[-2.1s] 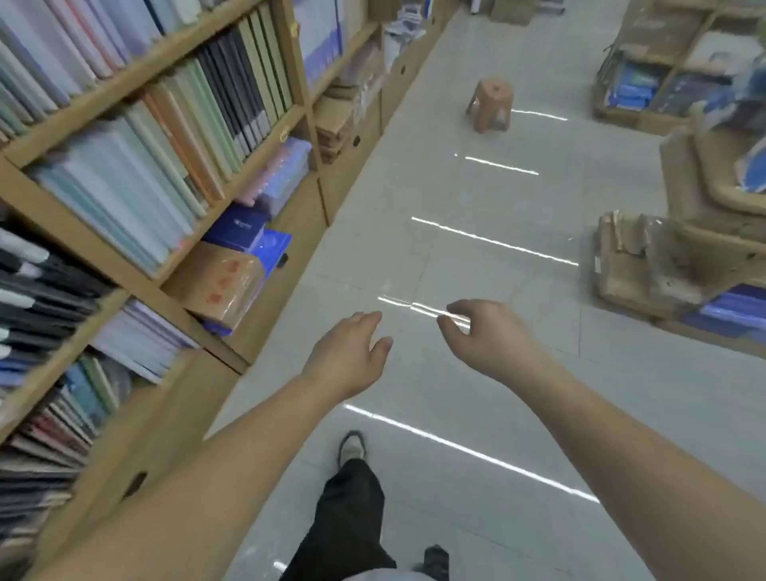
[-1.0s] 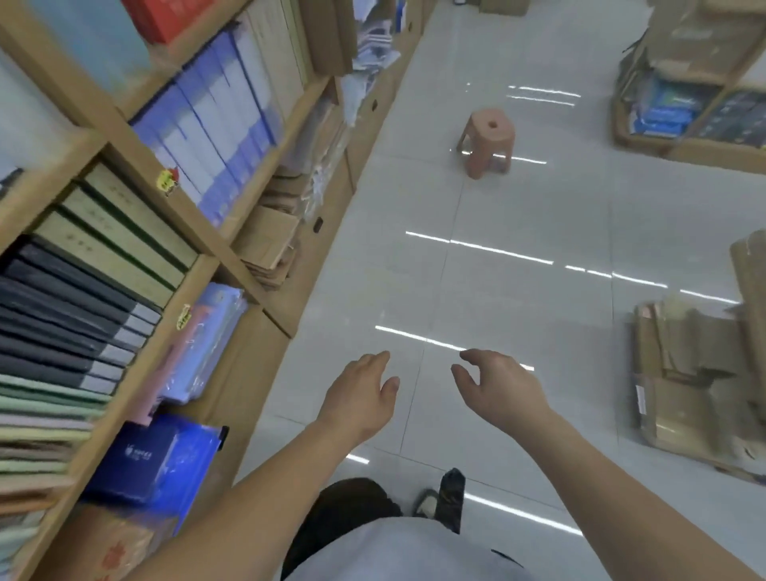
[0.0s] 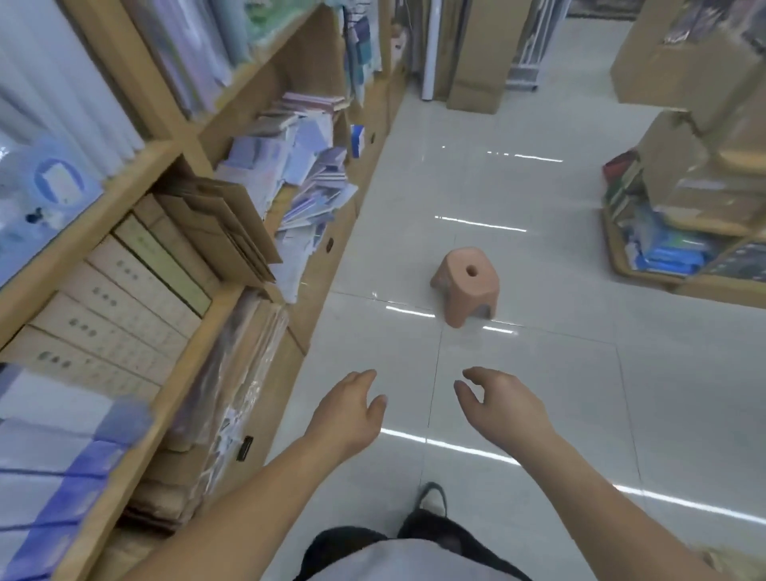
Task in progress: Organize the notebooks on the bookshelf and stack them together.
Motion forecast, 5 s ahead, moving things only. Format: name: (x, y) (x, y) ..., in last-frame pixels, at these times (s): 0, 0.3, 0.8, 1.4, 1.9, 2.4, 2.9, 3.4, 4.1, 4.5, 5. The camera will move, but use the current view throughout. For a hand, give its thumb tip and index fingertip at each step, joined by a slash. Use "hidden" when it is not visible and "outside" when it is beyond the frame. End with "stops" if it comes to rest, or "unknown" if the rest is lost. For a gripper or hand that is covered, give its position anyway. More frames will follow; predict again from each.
plain pale lilac notebook: hidden hidden (230, 221) (230, 221) (230, 221) (230, 221) (230, 221) (230, 221) (234, 210) (239, 202) (260, 153)
bunch of pastel notebooks: hidden hidden (255, 176) (255, 176) (255, 176) (255, 176) (255, 176) (255, 176) (258, 184) (265, 178) (275, 171)
left hand: (382, 392)/(370, 367) (373, 279)/(359, 267) (366, 168)/(356, 168) (351, 115)/(341, 119) (346, 103)/(335, 112) (356, 141)/(348, 149) (331, 213)/(333, 215) (324, 190)/(308, 190) (268, 205)/(243, 212) (261, 196)/(251, 206) (272, 168)/(264, 167)
right hand: (461, 380)/(463, 367) (434, 261)/(436, 261) (411, 141)/(415, 156) (383, 88)/(383, 96) (365, 77)/(364, 85) (358, 119)/(355, 126) (338, 200)/(338, 203) (338, 174)/(330, 175) (285, 171)/(263, 169) (290, 175)/(264, 181) (282, 166)/(259, 169)

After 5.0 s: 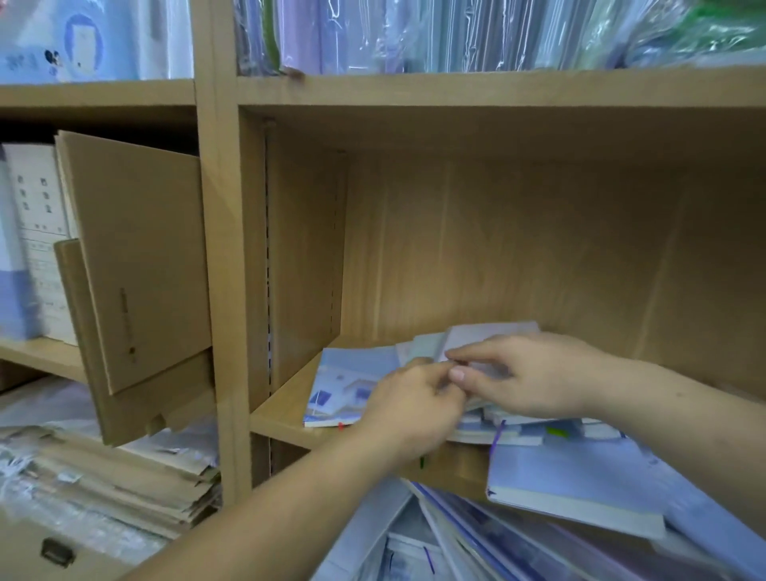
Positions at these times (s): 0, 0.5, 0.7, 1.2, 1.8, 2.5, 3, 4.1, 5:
light blue illustrated notebook with red ribbon: (349, 383) (369, 383) (372, 353) (529, 313) (410, 375) (405, 368) (408, 371) hidden hidden
plain pale lilac notebook: (488, 339) (509, 344) (516, 347) (496, 350) (470, 354) (460, 351) (463, 352) (321, 395) (321, 395)
bunch of pastel notebooks: (461, 383) (464, 380) (469, 378) (548, 411) (548, 411) (466, 398) (467, 403) (440, 375) (440, 375)
blue notebook with orange ribbon: (712, 509) (712, 509) (712, 509) (712, 509) (712, 509) (712, 509) (712, 509) outside outside
left hand: (462, 373)/(473, 369) (370, 394)/(344, 388) (361, 368)/(374, 372) (475, 325)/(471, 344) (432, 391)/(403, 396) (412, 395)/(408, 379) (420, 399)/(416, 396) outside outside
right hand: (453, 374)/(444, 351) (513, 369)/(517, 354) (534, 372)/(529, 350) (564, 335)/(562, 295) (742, 382)/(725, 370) (503, 399)/(491, 339) (489, 405)/(479, 352) outside outside

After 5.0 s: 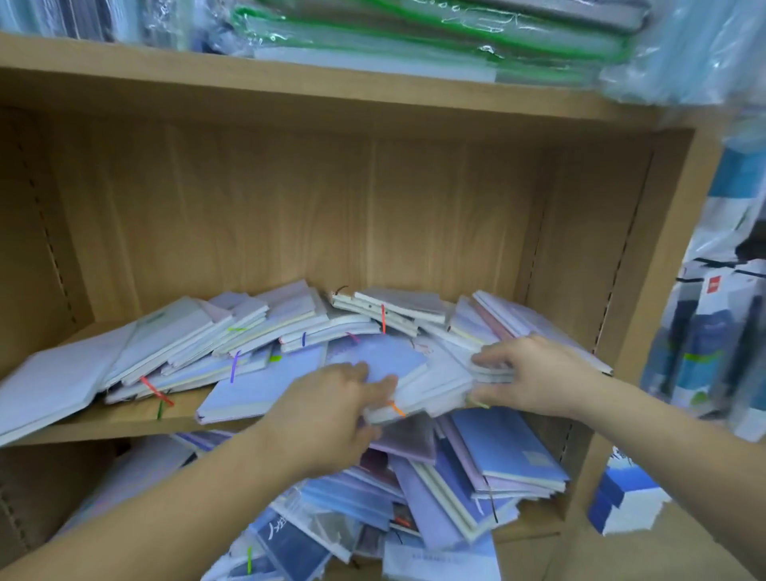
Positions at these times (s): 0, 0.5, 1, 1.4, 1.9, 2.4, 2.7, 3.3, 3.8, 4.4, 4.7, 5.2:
white notebook with red Chinese characters: (429, 383) (402, 393) (389, 325) (406, 414) (456, 460) (216, 397) (280, 299) (232, 304) stops
blue notebook with orange ribbon: (377, 359) (356, 371) (325, 330) (402, 385) stops
lavender notebook with framed picture: (545, 329) (545, 329) (545, 329) (545, 329) (545, 329) (545, 329) (545, 329) (531, 312) (513, 311) (485, 307) (454, 306) (464, 313)
pink notebook: (497, 321) (497, 321) (497, 321) (497, 321) (497, 321) (497, 321) (497, 321) (531, 329) (511, 350) (505, 357) (467, 358) (471, 373)
grey-lavender notebook: (403, 302) (403, 302) (403, 302) (403, 302) (403, 302) (403, 302) (403, 302) (403, 302) (403, 302) (413, 302) (385, 297) (344, 297)
left hand: (380, 415)/(398, 368) (324, 420)/(331, 421) (299, 369)/(306, 381) (391, 391)/(422, 421) (360, 548)/(392, 520) (113, 473)/(136, 461) (228, 324)/(233, 330) (477, 375)/(474, 344) (472, 371)/(448, 356) (438, 326)/(434, 313) (407, 293)/(374, 319) (466, 353)/(426, 334)
right hand: (467, 396)/(473, 353) (383, 404)/(386, 366) (418, 279)/(438, 297) (430, 430)/(416, 418) (505, 426)/(489, 428) (270, 436)/(221, 382) (420, 367)/(414, 347) (569, 361)/(557, 336) (512, 361)/(511, 333) (487, 318)/(498, 307) (456, 321)/(467, 306) (481, 355)/(478, 328)

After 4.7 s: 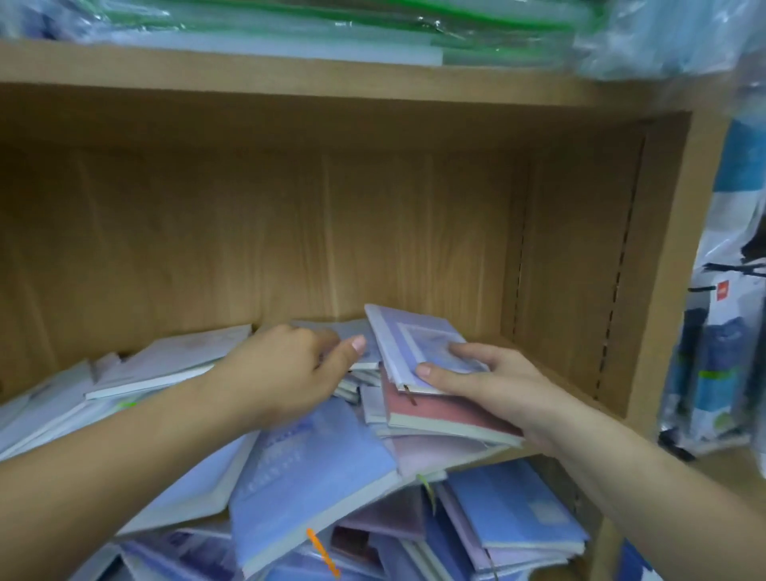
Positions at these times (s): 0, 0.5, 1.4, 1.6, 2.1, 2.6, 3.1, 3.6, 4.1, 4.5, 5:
lavender notebook with framed picture: (421, 347) (435, 357) (456, 347) (448, 334) (467, 350) hidden hidden hidden hidden hidden hidden
pink notebook: (445, 411) (460, 432) (437, 392) (436, 393) (432, 398) (424, 359) (503, 335) (460, 359) stops
notebook with snowy mountain cover: hidden hidden hidden hidden hidden hidden hidden (431, 375) (436, 376) (398, 252) (492, 318)
grey-lavender notebook: (341, 339) (293, 343) stops
left hand: (360, 337)/(326, 370) (442, 408)/(391, 384) (448, 428)/(400, 386) (448, 459)/(400, 391) (412, 407)/(388, 389) (347, 349)/(374, 335) (485, 343)/(488, 341) (405, 372)/(361, 392) (388, 347)/(386, 358) (319, 305)/(340, 280) (451, 342)/(451, 345)
right hand: (423, 369)/(442, 341) (463, 407)/(457, 369) (480, 384)/(466, 358) (449, 358)/(442, 356) (466, 405)/(475, 396) (474, 400)/(472, 373) (530, 380)/(521, 357) (473, 393)/(457, 377) (478, 365)/(461, 371) (474, 300)/(451, 329) (547, 330)/(549, 302)

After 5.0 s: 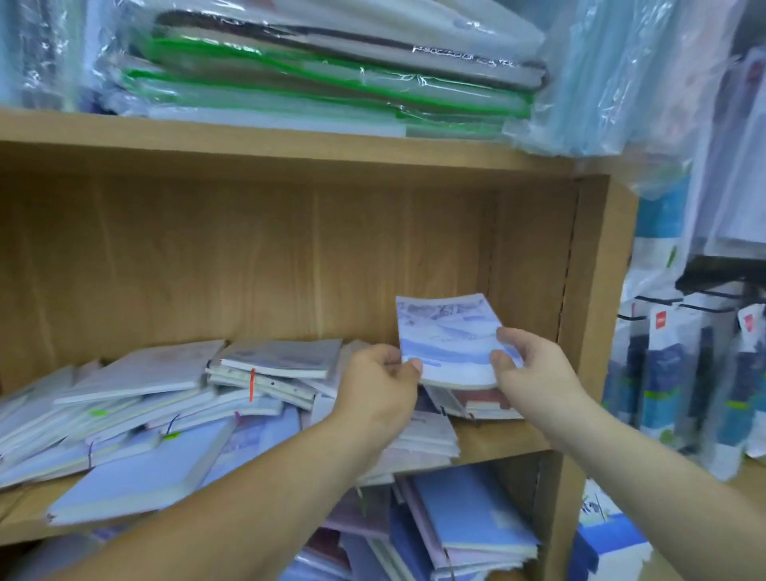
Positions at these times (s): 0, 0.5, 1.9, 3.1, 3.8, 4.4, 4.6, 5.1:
notebook with snowy mountain cover: (452, 339) (466, 391) stops
plain cream notebook: (367, 379) (367, 379) (367, 389) (320, 423) (376, 430) (405, 357) (427, 337) (433, 372)
bunch of notebooks with blue butterfly cover: (413, 437) (413, 437) (333, 447) (207, 467) (251, 469) (300, 465) (326, 436) (312, 430)
grey-lavender notebook: (283, 357) (283, 357) (257, 355) (176, 353) stops
left hand: (412, 358)/(413, 361) (343, 405)/(339, 374) (349, 396)/(330, 424) (278, 431)/(269, 419) (348, 482)/(340, 450) (359, 391)/(320, 450) (389, 375)/(359, 420) (358, 457)/(313, 442)
right hand: (496, 351)/(500, 326) (418, 402)/(416, 413) (399, 433)/(394, 425) (327, 455)/(371, 407) (356, 540)/(359, 433) (486, 380)/(437, 350) (492, 362)/(450, 341) (427, 409)/(411, 394)

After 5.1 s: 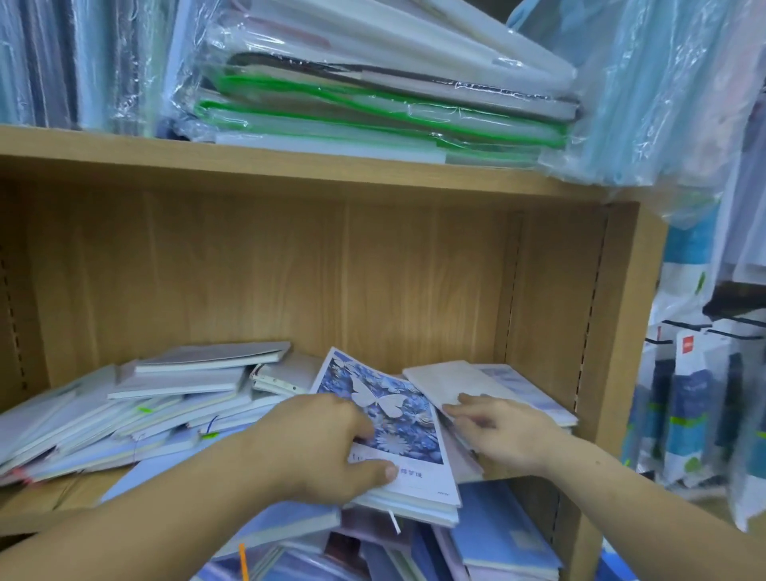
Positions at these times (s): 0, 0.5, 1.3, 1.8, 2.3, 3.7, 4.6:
pink notebook: (438, 406) (438, 406) (438, 406) (438, 406) (451, 415) hidden hidden
notebook with snowy mountain cover: (533, 393) (533, 393) (506, 396) hidden hidden hidden hidden
plain cream notebook: (461, 386) (454, 377) (460, 383) (487, 389) (500, 389) (497, 375) (476, 376)
bunch of notebooks with blue butterfly cover: (389, 431) (386, 422) (390, 423) (397, 419) (402, 427) (387, 413) (379, 422)
left hand: (394, 465)/(348, 448) (381, 472)/(368, 422) (362, 460)/(367, 422) (349, 445)/(363, 434) (379, 452)/(331, 462) (403, 463)/(405, 424) (246, 380)/(260, 359)
right hand: (455, 422)/(438, 407) (437, 405)/(442, 414) (472, 403)/(464, 392) (488, 417)/(480, 394) (480, 441)/(479, 403) (440, 379)/(435, 418) (316, 372)/(322, 359)

